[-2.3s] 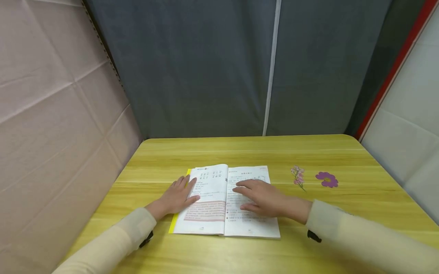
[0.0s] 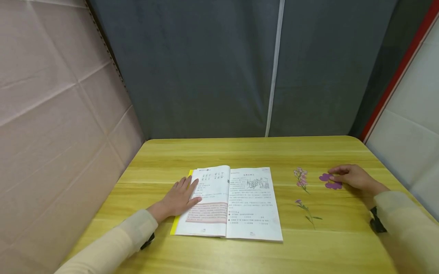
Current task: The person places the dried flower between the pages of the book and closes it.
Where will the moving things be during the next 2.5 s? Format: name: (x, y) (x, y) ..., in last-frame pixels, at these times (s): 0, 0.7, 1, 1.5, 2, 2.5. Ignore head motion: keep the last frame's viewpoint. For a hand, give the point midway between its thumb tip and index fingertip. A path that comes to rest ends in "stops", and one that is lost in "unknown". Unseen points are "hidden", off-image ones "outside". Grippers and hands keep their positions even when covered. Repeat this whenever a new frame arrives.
large purple dried flower: (331, 181) (331, 180) (331, 177) (321, 171) (294, 169) (265, 177)
right hand: (331, 176) (332, 177) (333, 173) (324, 166) (294, 164) (265, 172)

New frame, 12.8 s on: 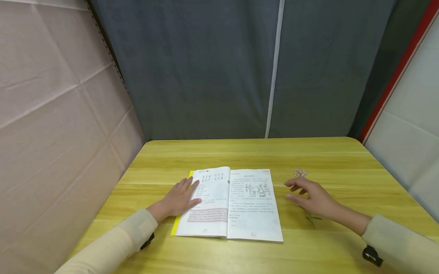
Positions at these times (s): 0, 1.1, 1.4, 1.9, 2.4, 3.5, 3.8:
small dried flower with leafy stem: (311, 218) (305, 210) (304, 209) (303, 207) (303, 203) (282, 191) (269, 192)
right hand: (286, 192) (303, 207) (303, 209) (304, 210) (306, 205) (284, 193) (270, 190)

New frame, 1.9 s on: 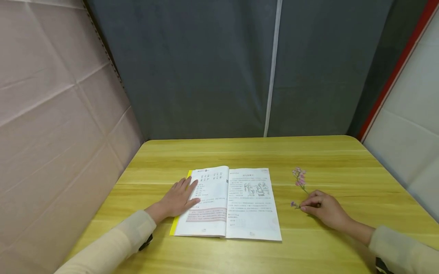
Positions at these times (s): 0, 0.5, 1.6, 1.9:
small dried flower with leafy stem: (301, 207) (301, 203) (280, 191) (267, 192)
right hand: (303, 209) (304, 204) (283, 192) (269, 190)

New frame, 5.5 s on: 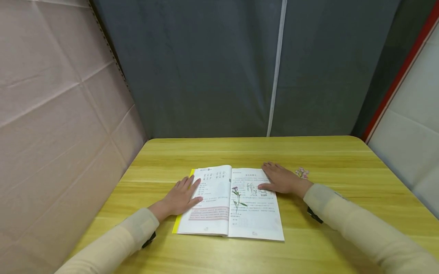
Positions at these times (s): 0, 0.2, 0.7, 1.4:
right hand: (261, 177) (261, 177) (258, 172) (254, 155)

